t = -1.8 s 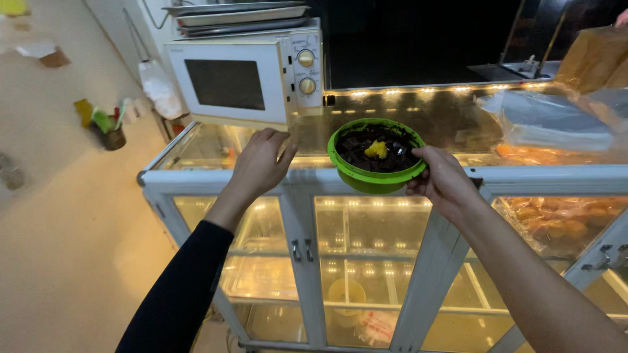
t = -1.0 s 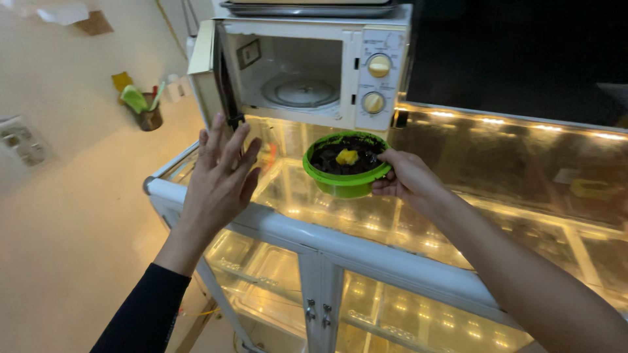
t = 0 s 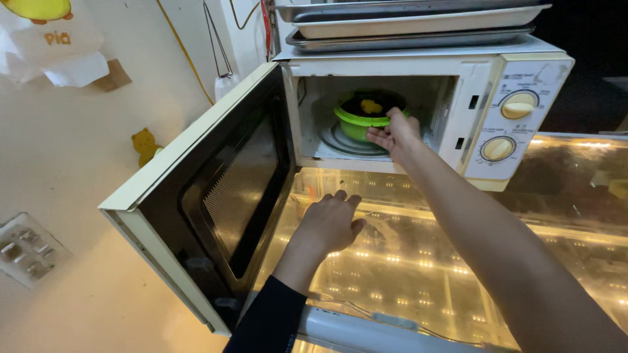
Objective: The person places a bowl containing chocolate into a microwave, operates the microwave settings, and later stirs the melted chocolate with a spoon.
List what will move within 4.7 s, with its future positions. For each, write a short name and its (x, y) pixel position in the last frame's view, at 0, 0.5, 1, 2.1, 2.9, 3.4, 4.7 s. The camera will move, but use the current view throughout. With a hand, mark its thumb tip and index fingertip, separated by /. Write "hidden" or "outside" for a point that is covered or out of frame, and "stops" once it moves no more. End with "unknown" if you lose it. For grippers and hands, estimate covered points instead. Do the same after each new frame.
green bowl of chocolate: (371, 115) (358, 101) (358, 101) hidden hidden hidden hidden
white microwave door: (221, 196) (221, 196) (246, 135) (280, 119) (294, 110) (313, 135) (313, 135)
cream microwave timer knob: (498, 149) (498, 149) (498, 149) (404, 138) (404, 152) stops
dimpled steel tray: (407, 9) (407, 9) (407, 9) (407, 9) (407, 9) (407, 9) (393, 50)
white tray with blue vegetable print: (414, 24) (414, 24) (414, 24) (414, 24) (414, 24) (414, 24) (390, 76)
dark metal baking tray: (410, 41) (410, 41) (410, 41) (410, 41) (410, 41) (410, 41) (392, 93)
left hand: (361, 224)/(353, 201) (343, 174)/(336, 154) (215, 71)/(204, 68) (372, 135)/(371, 59) (385, 123)/(389, 52) (291, 34)/(260, 12) (290, 52)/(284, 70)
right hand: (389, 111)/(387, 121) (368, 123)/(364, 130) (399, 133)/(393, 147) (420, 133)/(449, 134) (413, 171)/(427, 156) (500, 53)/(500, 55) (515, 38)/(508, 48)

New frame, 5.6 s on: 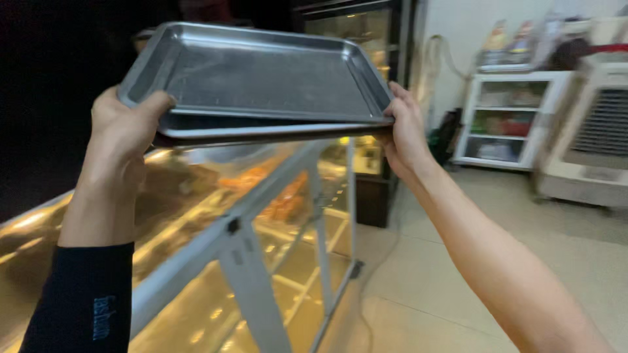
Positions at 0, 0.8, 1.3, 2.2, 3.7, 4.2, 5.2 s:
dimpled steel tray: (263, 76) outside outside outside outside outside outside
white tray with blue vegetable print: (275, 129) outside outside outside hidden outside outside
dark metal baking tray: (275, 139) outside outside outside outside outside outside
left hand: (169, 94)/(161, 86) (616, 220)/(617, 232) outside outside outside outside outside
right hand: (390, 106)/(387, 79) outside outside outside outside outside outside

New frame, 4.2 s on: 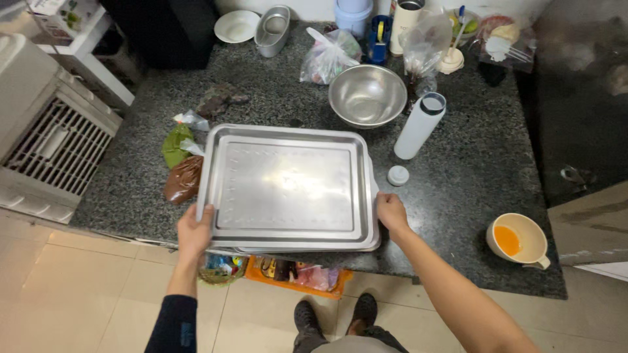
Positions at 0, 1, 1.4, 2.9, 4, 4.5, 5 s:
dimpled steel tray: (286, 186) (276, 175) (298, 189) (374, 210) (374, 210) hidden hidden
white tray with blue vegetable print: (373, 196) (474, 261) (453, 229) (296, 208) (303, 205) (303, 205) hidden
cream cup with egg yolk: (517, 240) (517, 240) (517, 240) (517, 240) (454, 206) (137, 223) outside
left hand: (209, 207)/(209, 203) (206, 216)/(208, 213) (239, 221)/(239, 219) (298, 189)/(292, 171) (395, 193)/(390, 169) (91, 263)/(80, 244) outside
right hand: (379, 193)/(379, 199) (580, 297)/(595, 290) (550, 267)/(561, 257) (380, 215)/(382, 210) (483, 210)/(482, 205) (167, 216)/(168, 193) outside

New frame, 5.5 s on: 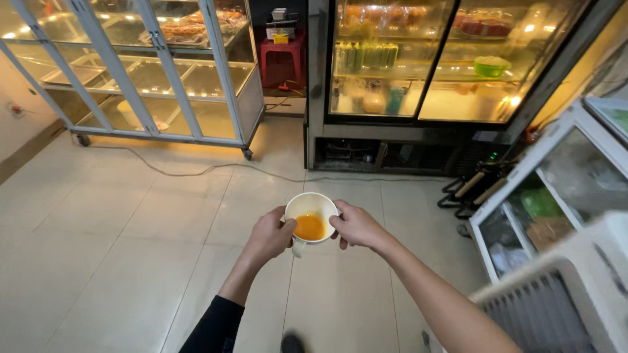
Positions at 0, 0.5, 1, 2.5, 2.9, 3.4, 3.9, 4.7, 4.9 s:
cream cup with egg yolk: (311, 218) (333, 106) (332, 65) (342, 72) (345, 81) (351, 73) (356, 44) (356, 44) hidden
sliding glass fridge door: (385, 59) (385, 59) (385, 59) (403, 14) (408, 14) (408, 11) (388, 8) (387, 15) (389, 2)
left hand: (291, 219)/(292, 211) (318, 108)/(318, 112) (324, 68)/(321, 68) (335, 75)/(333, 77) (342, 84)/(338, 86) (348, 79)/(346, 78) (330, 35)/(330, 32) (331, 32)/(332, 27) (379, 24)/(379, 17)
right hand: (333, 218)/(328, 210) (353, 99)/(351, 105) (355, 55)/(358, 60) (363, 53)/(367, 58) (373, 55)/(377, 61) (372, 57)/(376, 62) (345, 56)/(350, 62) (340, 66)/(341, 65) (374, 50)/(369, 55)

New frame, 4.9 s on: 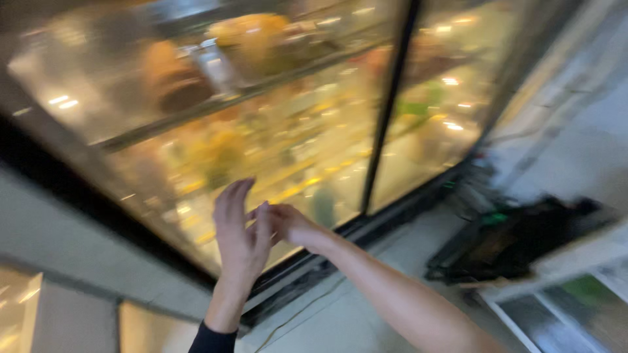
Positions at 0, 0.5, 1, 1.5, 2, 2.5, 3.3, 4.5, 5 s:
left hand: (265, 203)/(250, 182) (612, 225)/(601, 199) (625, 178)/(599, 166) (619, 170)/(613, 150) outside unknown
right hand: (261, 213)/(251, 221) outside outside outside outside unknown

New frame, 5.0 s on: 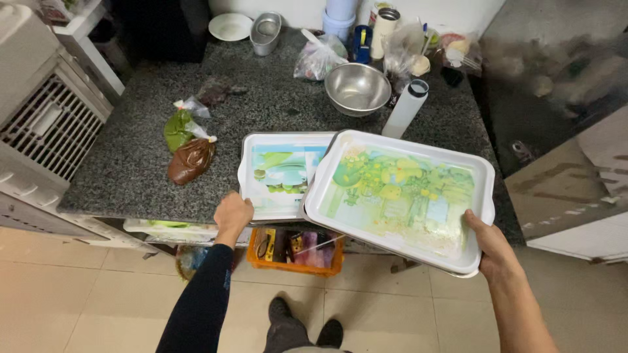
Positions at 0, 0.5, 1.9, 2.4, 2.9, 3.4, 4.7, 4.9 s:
white tray with blue vegetable print: (294, 176) (292, 181) (274, 155) (304, 173) (314, 178) (321, 194) (468, 205) (471, 196)
white tray with green print on a metal tray: (400, 200) (395, 198) (342, 176) (320, 221) (326, 229) (352, 257) (460, 270) (464, 260)
left hand: (248, 199)/(237, 200) (252, 195)/(248, 201) (209, 170)/(215, 177) (242, 181)/(246, 189) (245, 196)/(236, 192) (291, 225)/(276, 221) (420, 198)/(414, 183) (419, 194)/(410, 178)
right hand: (468, 214)/(463, 218) (464, 211)/(455, 215) (361, 167)/(373, 182) (376, 163)/(378, 186) (365, 169)/(370, 178) (372, 199)/(368, 205) (475, 256)/(462, 254) (479, 244)/(463, 245)

